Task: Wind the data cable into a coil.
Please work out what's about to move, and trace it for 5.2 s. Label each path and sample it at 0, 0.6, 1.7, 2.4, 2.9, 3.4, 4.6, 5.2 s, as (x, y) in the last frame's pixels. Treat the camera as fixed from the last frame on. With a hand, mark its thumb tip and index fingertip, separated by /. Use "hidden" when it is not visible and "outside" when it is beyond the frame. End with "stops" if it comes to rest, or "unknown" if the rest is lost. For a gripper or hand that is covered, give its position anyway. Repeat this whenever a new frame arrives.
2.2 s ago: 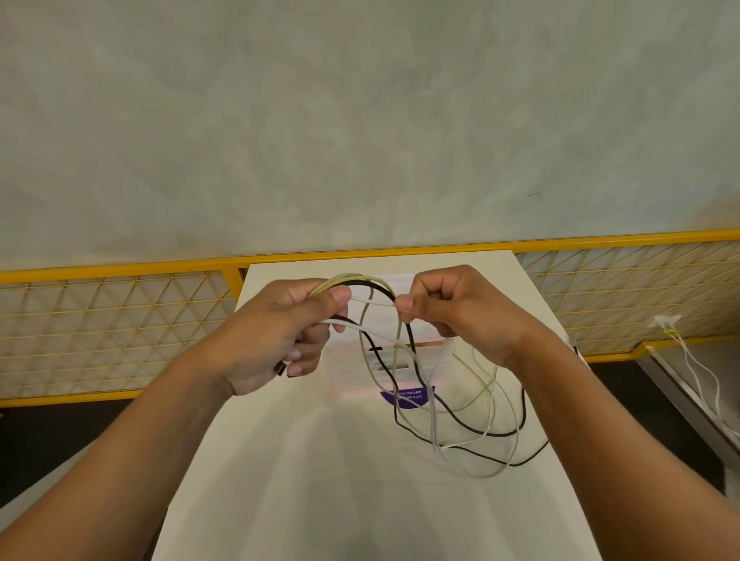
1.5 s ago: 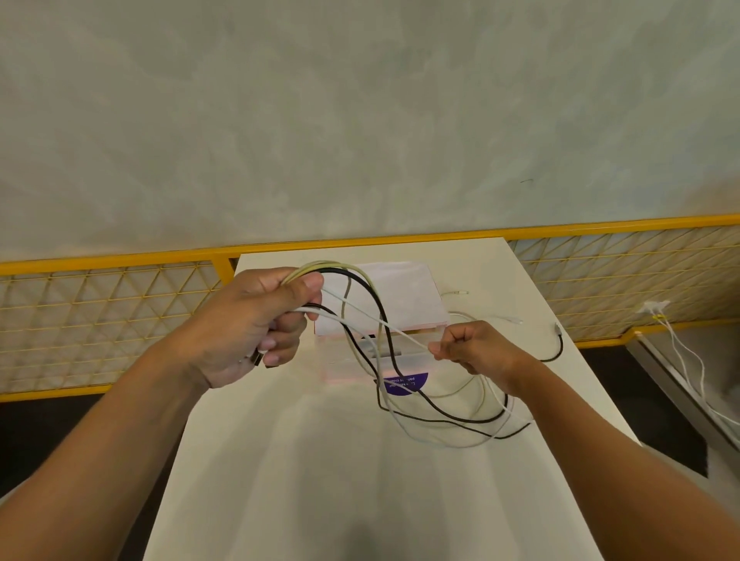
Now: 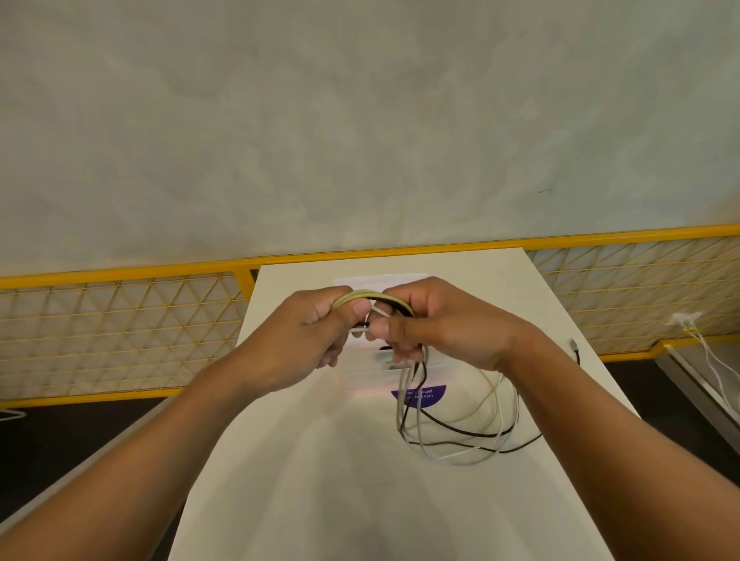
bunch of black and white data cables: (410, 370) (412, 372) (390, 365) (391, 354) (389, 355) (384, 349) (384, 355) (379, 353)
left hand: (366, 297)/(370, 327) (390, 313)/(387, 321) (376, 290)/(362, 325) (364, 282)/(346, 319) (354, 277)/(332, 311) (345, 271)/(321, 302) (353, 278)/(337, 315) (344, 275)/(328, 308)
right hand: (372, 326)/(371, 333) (369, 317)/(370, 337) (383, 329)/(372, 322) (438, 344)/(441, 352) (460, 387)/(461, 392) (478, 421)/(489, 428) (409, 317)/(410, 339) (450, 367)/(456, 384)

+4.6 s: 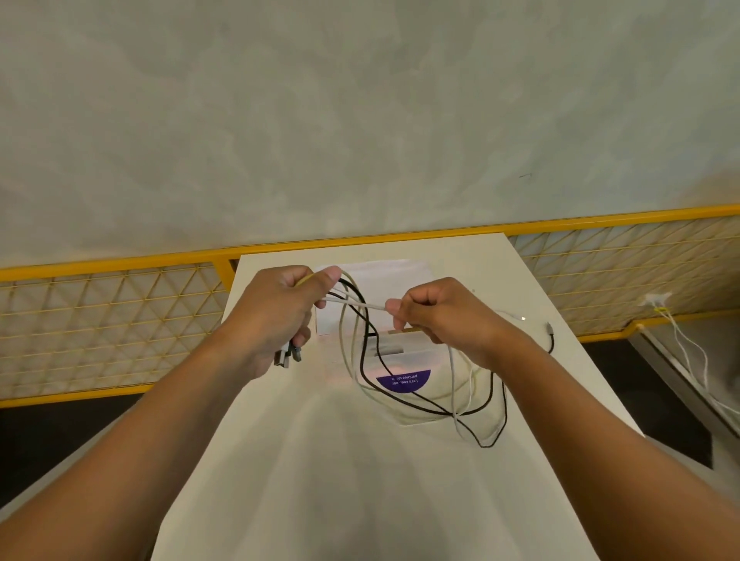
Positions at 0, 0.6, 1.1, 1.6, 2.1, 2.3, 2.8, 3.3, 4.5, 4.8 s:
bunch of black and white data cables: (367, 341) (363, 340) (364, 339) (364, 341) (369, 335) (374, 340) (400, 338) (395, 279) (403, 293) (386, 314)
left hand: (334, 264)/(318, 302) (324, 261)/(308, 295) (324, 261)/(308, 294) (319, 255)/(305, 289) (338, 257)/(320, 293) (357, 262)/(343, 300) (362, 264)/(338, 317) (331, 269)/(297, 312) (333, 306)/(349, 366) (392, 267)/(404, 334)
right hand: (391, 303)/(393, 325) (434, 351)/(440, 368) (448, 378)/(460, 398) (458, 402)/(471, 424) (425, 351)/(417, 339) (359, 324)/(355, 257) (352, 300)/(353, 311) (421, 274)/(415, 292) (427, 277)/(416, 283) (399, 294)/(389, 304)

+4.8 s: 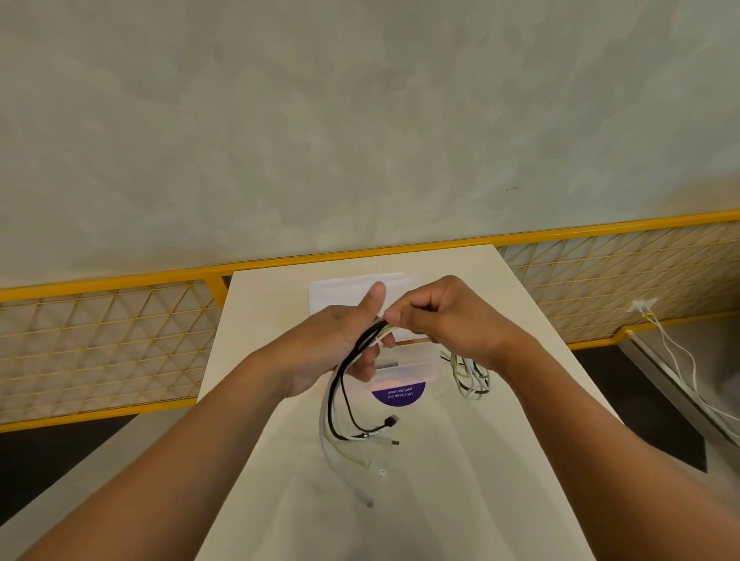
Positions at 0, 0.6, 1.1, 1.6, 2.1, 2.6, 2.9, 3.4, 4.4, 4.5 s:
bunch of black and white data cables: (379, 329) (379, 335) (394, 346) (396, 341) (376, 338) (359, 341) (349, 348) (347, 353) (364, 336) (363, 333)
left hand: (384, 282)/(398, 347) (377, 297)/(370, 366) (394, 316)/(378, 358) (393, 319)/(372, 354) (354, 296)/(333, 337) (334, 300)/(314, 340) (319, 300)/(302, 343) (322, 308)/(304, 348) (338, 296)/(323, 337) (338, 295)/(324, 338)
right hand: (392, 309)/(383, 319) (402, 326)/(389, 334) (401, 332)/(392, 343) (401, 320)/(410, 338) (433, 321)/(441, 335) (453, 333)/(465, 344) (455, 349)/(471, 362) (468, 370)/(485, 384) (401, 313)/(404, 313) (394, 312)/(392, 311)

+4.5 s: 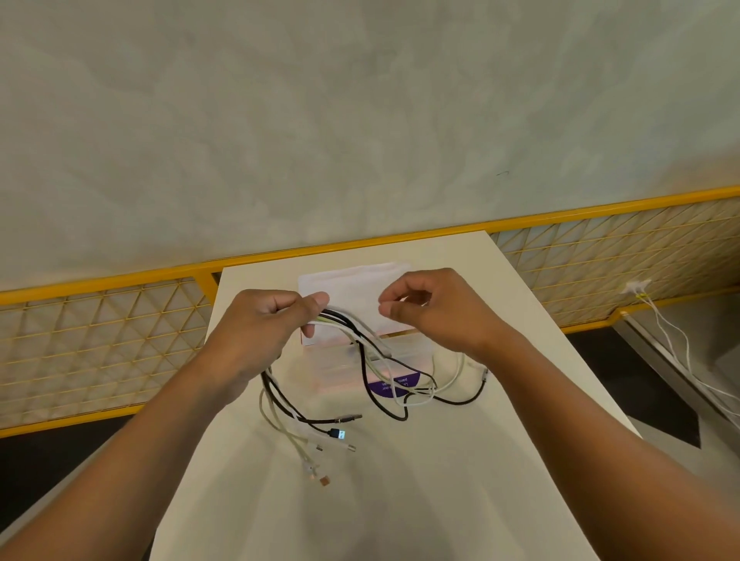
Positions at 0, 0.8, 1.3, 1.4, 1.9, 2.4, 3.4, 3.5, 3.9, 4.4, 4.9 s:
left hand: (323, 289)/(309, 334) (336, 288)/(326, 331) (317, 276)/(305, 318) (314, 277)/(300, 320) (307, 280)/(291, 323) (305, 285)/(291, 325) (345, 293)/(328, 334) (348, 296)/(331, 336) (345, 294)/(329, 334) (340, 299)/(322, 342) (321, 288)/(303, 330)
right hand: (382, 305)/(380, 304) (378, 315)/(378, 323) (415, 321)/(423, 331) (427, 329)/(435, 338) (452, 355)/(459, 362) (473, 398)/(486, 404) (372, 336)/(360, 329) (373, 327)/(368, 327) (398, 301)/(403, 313) (429, 338)/(452, 342) (448, 357)/(478, 355)

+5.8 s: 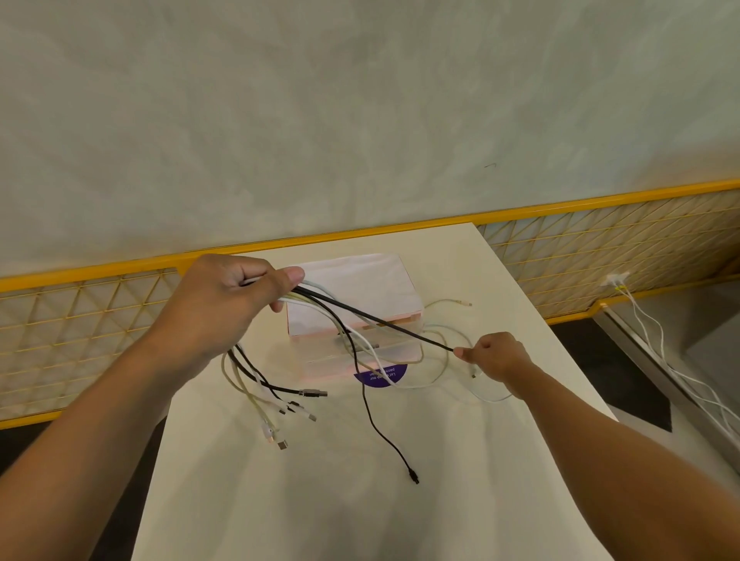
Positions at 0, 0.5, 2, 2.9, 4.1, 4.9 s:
bunch of black and white data cables: (332, 309) (332, 307) (335, 301) (328, 306) (362, 321) (332, 308)
left hand: (298, 262)/(280, 305) (301, 259)/(286, 302) (306, 253)/(294, 295) (290, 257)/(275, 299) (329, 263)/(323, 308) (329, 268)/(338, 324)
right hand: (455, 348)/(478, 365) (460, 352)/(476, 370) (411, 313)/(415, 330) (446, 361)/(454, 377) (321, 304)/(315, 310) (337, 299)/(336, 324)

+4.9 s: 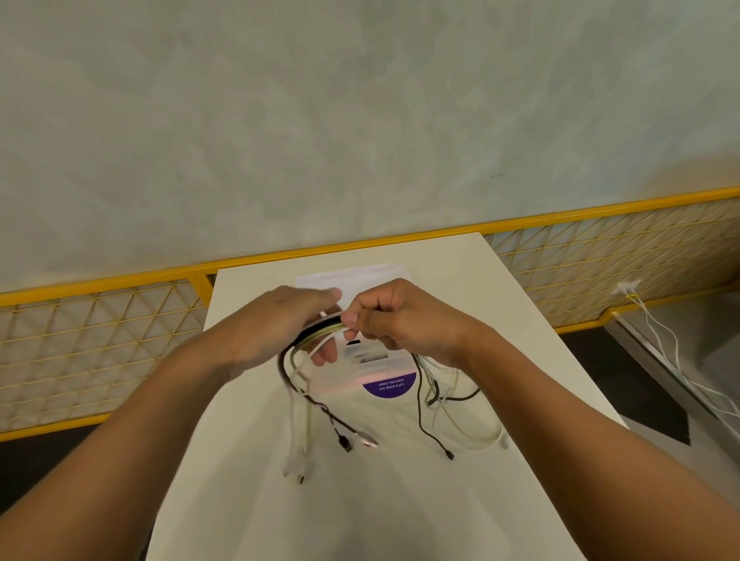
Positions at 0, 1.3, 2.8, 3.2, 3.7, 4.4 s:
bunch of black and white data cables: (341, 322) (362, 308) (337, 308) (338, 310) (355, 313) (358, 276)
left hand: (338, 282)/(347, 338) (339, 262)/(312, 314) (313, 256)/(277, 306) (307, 260)/(277, 309) (337, 271)/(305, 318) (339, 347)/(314, 368)
right hand: (346, 313)/(346, 337) (400, 308)/(405, 320) (462, 368)/(479, 378) (468, 368)/(486, 382) (422, 326)/(404, 305) (404, 275)/(394, 280)

